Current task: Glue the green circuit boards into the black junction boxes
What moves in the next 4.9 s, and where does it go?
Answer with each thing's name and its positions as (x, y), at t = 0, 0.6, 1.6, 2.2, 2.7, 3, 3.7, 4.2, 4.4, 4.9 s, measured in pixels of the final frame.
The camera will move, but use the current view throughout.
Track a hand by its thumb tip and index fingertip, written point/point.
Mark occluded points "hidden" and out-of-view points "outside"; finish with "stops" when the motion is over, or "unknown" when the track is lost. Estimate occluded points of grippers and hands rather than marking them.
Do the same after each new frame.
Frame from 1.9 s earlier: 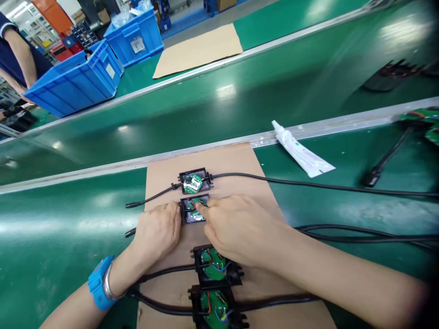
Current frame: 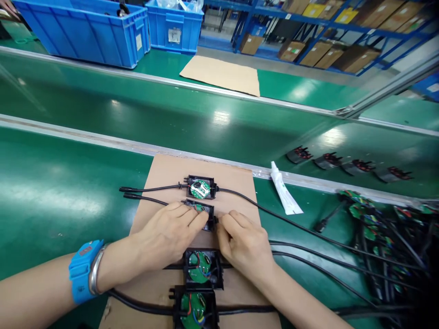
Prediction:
green circuit board with cables: (200, 189) (200, 189) (200, 189) (200, 189) (206, 178) (201, 187) (199, 188) (197, 194) stops
black junction box with circuit board: (202, 217) (201, 215) (198, 220) (185, 222) (196, 231) stops
left hand: (188, 232)/(206, 218) (181, 230)/(208, 219) (176, 215)/(184, 211) (174, 215)/(179, 219) (179, 181)/(181, 181) (184, 185)/(181, 186) (180, 184)/(183, 185) (179, 189)/(176, 192) (181, 191)/(176, 193) (176, 201)/(190, 192)
right hand: (224, 219)/(220, 233) (222, 217)/(218, 226) (221, 224)/(210, 221) (187, 231)/(186, 228) (237, 198)/(230, 201) (228, 195)/(227, 202) (212, 196)/(201, 192) (211, 204)/(202, 202) (209, 203)/(205, 204) (210, 205)/(204, 206)

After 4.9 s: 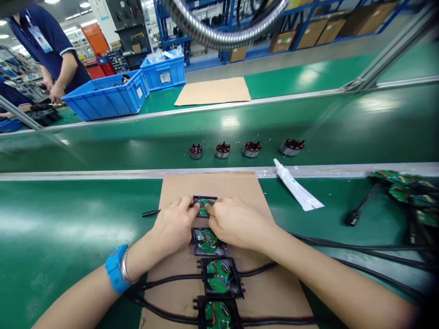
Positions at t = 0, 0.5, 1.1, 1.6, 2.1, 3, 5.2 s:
black junction box: (204, 207) (205, 206) (208, 208) (209, 206) (193, 206) (200, 209) hidden
black junction box with circuit board: (220, 277) (220, 277) (220, 277) (220, 277) (220, 277) (211, 265) hidden
left hand: (186, 216)/(198, 206) (197, 216)/(205, 216) (196, 218)/(213, 209) (197, 218)/(215, 210) (182, 206)/(186, 205) (161, 321)/(170, 315) outside
right hand: (215, 214)/(213, 216) (225, 218)/(226, 224) (224, 207)/(227, 219) (223, 204)/(222, 207) (195, 217)/(195, 205) outside (79, 324)/(70, 311)

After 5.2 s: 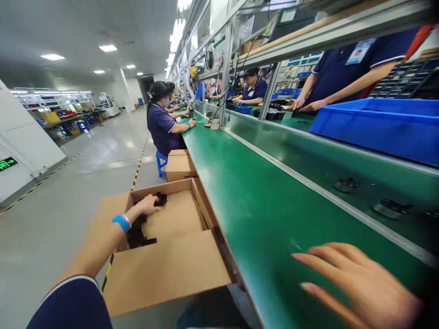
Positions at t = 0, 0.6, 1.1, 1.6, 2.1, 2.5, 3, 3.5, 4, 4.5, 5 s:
black junction box: hidden hidden hidden hidden hidden hidden hidden (191, 204) outside outside outside
black junction box: hidden hidden hidden hidden hidden hidden (179, 211) outside hidden hidden hidden
left hand: (162, 203)/(161, 199) (173, 215)/(173, 208) (168, 240)/(173, 218) (168, 234)/(169, 220) (171, 233)/(171, 219) (172, 232)/(172, 218) (170, 233)/(171, 219) (191, 216)/(192, 203) unknown
right hand: (295, 276)/(291, 259) (184, 216)/(185, 205) (188, 219)/(189, 212) (182, 217)/(185, 212) (181, 220)/(183, 214) (182, 223)/(183, 218) (180, 210)/(182, 207) outside unknown

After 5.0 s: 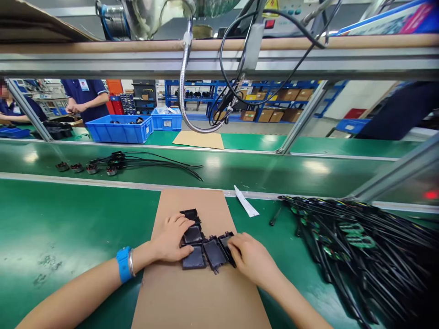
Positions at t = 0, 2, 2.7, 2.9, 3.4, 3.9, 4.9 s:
black junction box: (193, 234) hidden hidden hidden hidden hidden (194, 224)
black junction box: (230, 248) hidden hidden hidden (205, 296) stops
bunch of wired circuit boards: hidden (336, 199) outside (352, 183) (308, 193) (257, 181) (199, 278)
left hand: (191, 251)/(195, 225) (218, 234)/(219, 222) outside (362, 222)/(381, 186) (257, 173)/(268, 158) (295, 295)/(307, 222) unknown
right hand: (230, 243)/(229, 254) (379, 200)/(384, 194) outside (431, 237)/(386, 196) (427, 174)/(432, 194) unknown

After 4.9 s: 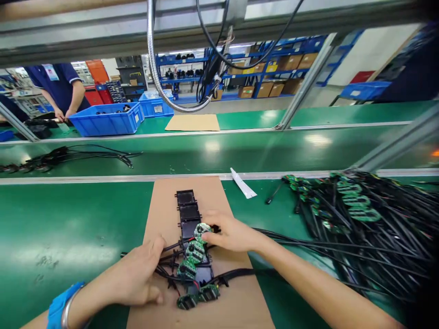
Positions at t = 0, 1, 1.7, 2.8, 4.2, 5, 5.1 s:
green circuit board with cables: (202, 231) (184, 194) stops
green circuit board with cables: (187, 269) (187, 269) (187, 269) (185, 276) (190, 228) stops
green circuit board with cables: (188, 301) hidden hidden hidden hidden (193, 250) (194, 253)
right hand: (201, 235)/(208, 237) (202, 192)/(200, 195) (200, 262)/(200, 259) (187, 280)/(192, 271) (203, 306)/(206, 314) (220, 243)/(220, 250) (219, 243)/(218, 251)

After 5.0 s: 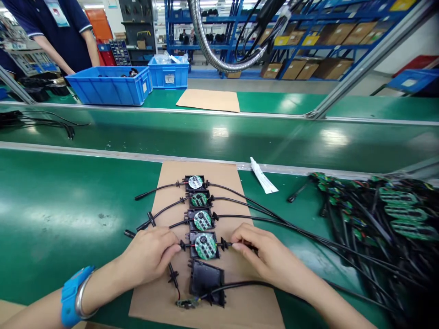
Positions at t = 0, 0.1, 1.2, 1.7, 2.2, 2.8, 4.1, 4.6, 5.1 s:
white glue tube: (263, 178) (263, 178) (263, 178) (263, 178) (263, 178) (263, 178) (210, 163) (207, 173) (215, 182)
green circuit board with cables: (187, 302) (187, 302) (205, 277) (201, 276) (203, 283) (205, 283) (214, 256) stops
left hand: (176, 243)/(176, 248) (176, 243)/(175, 247) (170, 274)/(174, 275) (160, 270)/(169, 267) (167, 272)/(172, 267) (192, 309)/(193, 268) (217, 191)/(214, 204) (219, 199)/(221, 204) (230, 202)/(227, 202)
right hand: (238, 242)/(237, 249) (235, 241)/(233, 249) (259, 273)/(244, 272) unknown

